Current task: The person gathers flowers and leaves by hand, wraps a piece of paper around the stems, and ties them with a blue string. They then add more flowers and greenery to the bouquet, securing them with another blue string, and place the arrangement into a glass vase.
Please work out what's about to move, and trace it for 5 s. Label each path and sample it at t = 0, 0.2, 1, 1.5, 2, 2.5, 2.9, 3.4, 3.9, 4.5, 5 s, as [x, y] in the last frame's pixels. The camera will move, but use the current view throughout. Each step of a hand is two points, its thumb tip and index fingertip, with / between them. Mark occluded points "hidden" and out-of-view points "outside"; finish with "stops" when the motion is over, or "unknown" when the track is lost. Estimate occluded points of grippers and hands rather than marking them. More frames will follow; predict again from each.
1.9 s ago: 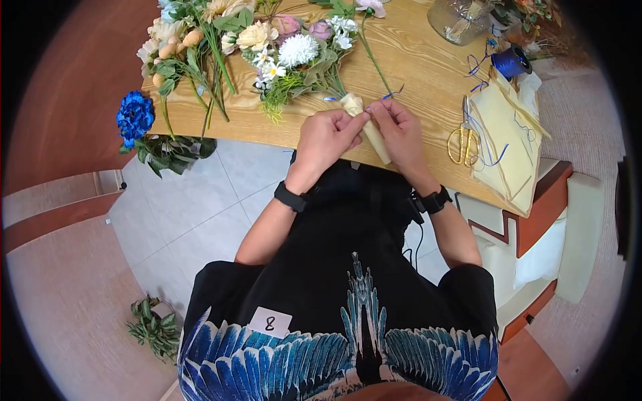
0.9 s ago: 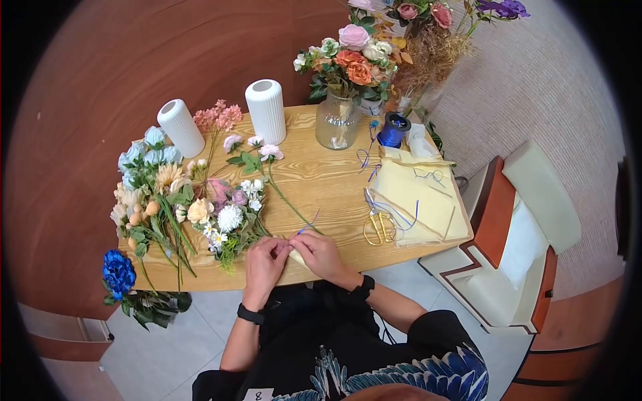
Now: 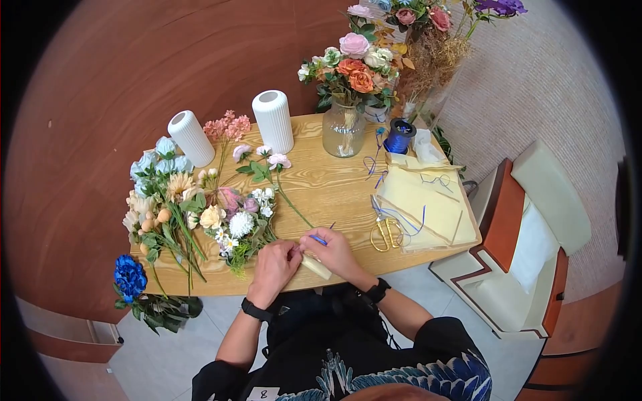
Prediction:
blue ribbon piece: [309, 241] [302, 243] [300, 241] [299, 243] [292, 240] [297, 253] [309, 260] [310, 259] [309, 261] [303, 261] [303, 256]
left hand: [299, 251]/[294, 253] [298, 252]/[292, 252] [299, 250]/[294, 252] [298, 250]/[292, 250] [296, 252]/[292, 254] [297, 259]/[294, 257] [300, 258]/[296, 254] [302, 257]/[299, 254] [302, 261]/[299, 256] [296, 267]/[297, 262] [297, 267]/[296, 262]
right hand: [303, 241]/[302, 241] [301, 244]/[296, 236] [309, 248]/[311, 248] [310, 247]/[311, 247] [306, 253]/[307, 253] [307, 260]/[308, 258] [310, 250]/[310, 247] [306, 253]/[306, 248] [305, 256]/[305, 251] [301, 255]/[298, 256] [302, 258]/[302, 261]

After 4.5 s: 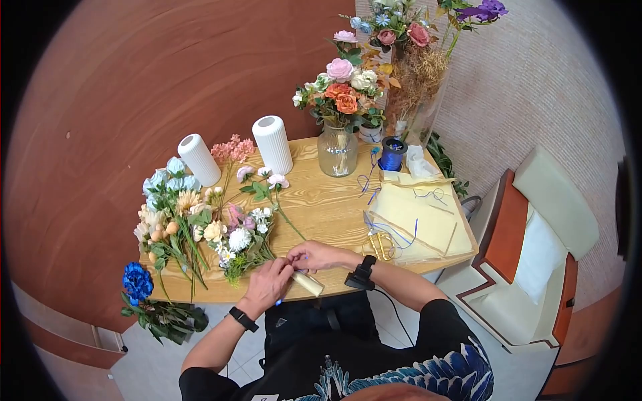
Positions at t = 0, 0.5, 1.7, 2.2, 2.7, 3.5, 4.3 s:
right hand: [293, 265]/[291, 267] [294, 268]/[294, 271] [297, 266]/[299, 263] [306, 241]/[304, 249] [305, 233]/[299, 238] [302, 269]/[304, 274] [295, 242]/[294, 246]

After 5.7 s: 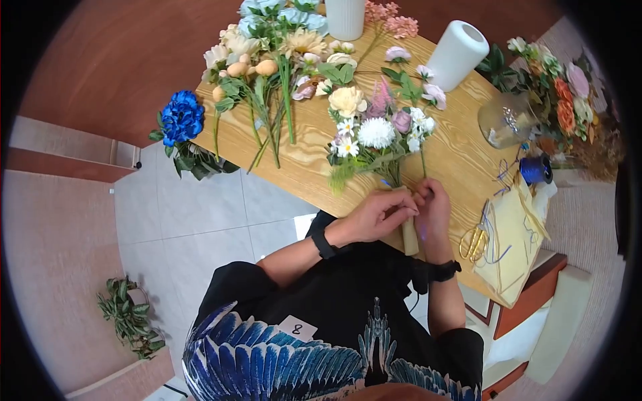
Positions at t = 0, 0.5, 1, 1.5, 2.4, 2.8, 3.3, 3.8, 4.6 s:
blue ribbon piece: [414, 208] [414, 205] [419, 196] [424, 206] [418, 205] [418, 212] [420, 221] [416, 223] [409, 204]
left hand: [411, 214]/[414, 214] [411, 212]/[409, 213] [414, 198]/[413, 199] [420, 205]/[417, 201] [419, 210]/[417, 201] [415, 214]/[416, 207] [420, 216]/[417, 213] [413, 218]/[416, 216] [408, 205]/[413, 200]
right hand: [429, 178]/[426, 185] [436, 177]/[431, 187] [438, 193]/[429, 195] [444, 205]/[436, 203] [426, 221]/[425, 217] [423, 230]/[422, 227] [425, 232]/[427, 234] [425, 232]/[423, 228] [411, 208]/[410, 202]

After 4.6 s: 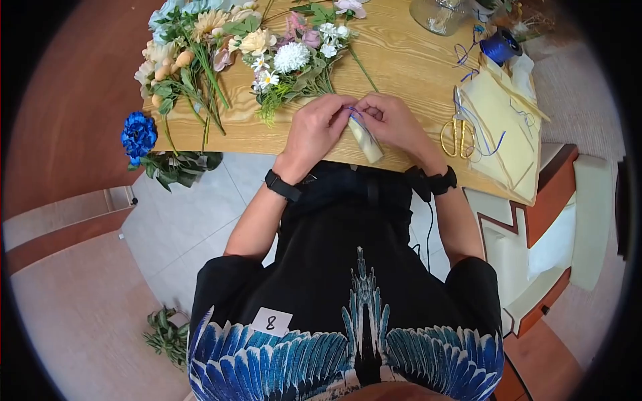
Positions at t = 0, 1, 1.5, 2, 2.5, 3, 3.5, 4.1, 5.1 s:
left hand: [350, 113]/[353, 106] [348, 110]/[352, 105] [349, 111]/[352, 104] [350, 110]/[355, 104] [351, 110]/[354, 105] [347, 106]/[347, 101] [334, 114]/[333, 110] [342, 117]/[341, 112] [334, 116]/[330, 114]

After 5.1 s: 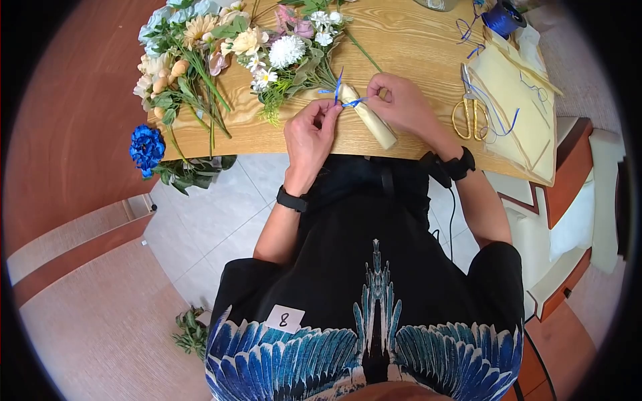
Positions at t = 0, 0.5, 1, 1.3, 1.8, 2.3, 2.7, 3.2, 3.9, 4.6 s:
mixed flower bouquet with paper-wrapped stems: [297, 61] [297, 62] [296, 62] [296, 63] [296, 62] [295, 61] [271, 54] outside [259, 27] [270, 28]
blue ribbon piece: [351, 103] [350, 104] [349, 107] [348, 109] [350, 109] [351, 110] [343, 124] [269, 82] [236, 111] [238, 125]
left hand: [337, 108]/[333, 106] [337, 111]/[333, 107] [333, 114]/[328, 116] [331, 117]/[327, 119] [326, 126]/[323, 126] [331, 107]/[333, 101] [328, 103]/[333, 104] [275, 61]/[270, 48] [287, 85]/[275, 64] [283, 97]/[279, 78]
right hand: [371, 101]/[375, 96] [365, 102]/[366, 101] [369, 102]/[370, 99] [368, 106]/[372, 104] [369, 102]/[373, 100] [359, 126]/[367, 110] [347, 137]/[357, 119] [301, 97]/[311, 67] [341, 32]/[333, 16] unknown

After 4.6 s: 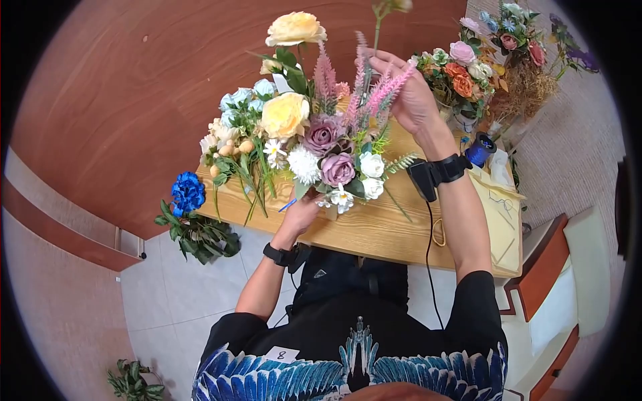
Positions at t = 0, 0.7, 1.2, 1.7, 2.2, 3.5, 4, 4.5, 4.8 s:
mixed flower bouquet with paper-wrapped stems: [328, 147] [300, 141] [313, 135] [346, 132] [338, 128] [348, 127] [350, 131] [352, 137] [351, 138]
blue ribbon piece: [289, 205] [274, 202] [287, 197] [300, 200] [297, 200] [302, 197] hidden hidden hidden
sprig of small cream buds: [389, 8] [373, 80] hidden hidden hidden hidden hidden hidden hidden
left hand: [326, 195]/[326, 183] [307, 189]/[304, 178] [320, 183]/[318, 171] [341, 184]/[340, 180] [335, 180]/[334, 175] [341, 181]/[341, 171] [323, 164]/[309, 138] [332, 170]/[326, 143] [339, 167]/[323, 151]
right hand: [376, 61]/[364, 56] [387, 133]/[382, 130] [341, 189]/[342, 181] [339, 191]/[343, 183] [334, 189]/[338, 185] [339, 189]/[345, 180] [343, 184]/[347, 176] [348, 188]/[352, 172] [348, 185]/[354, 170]

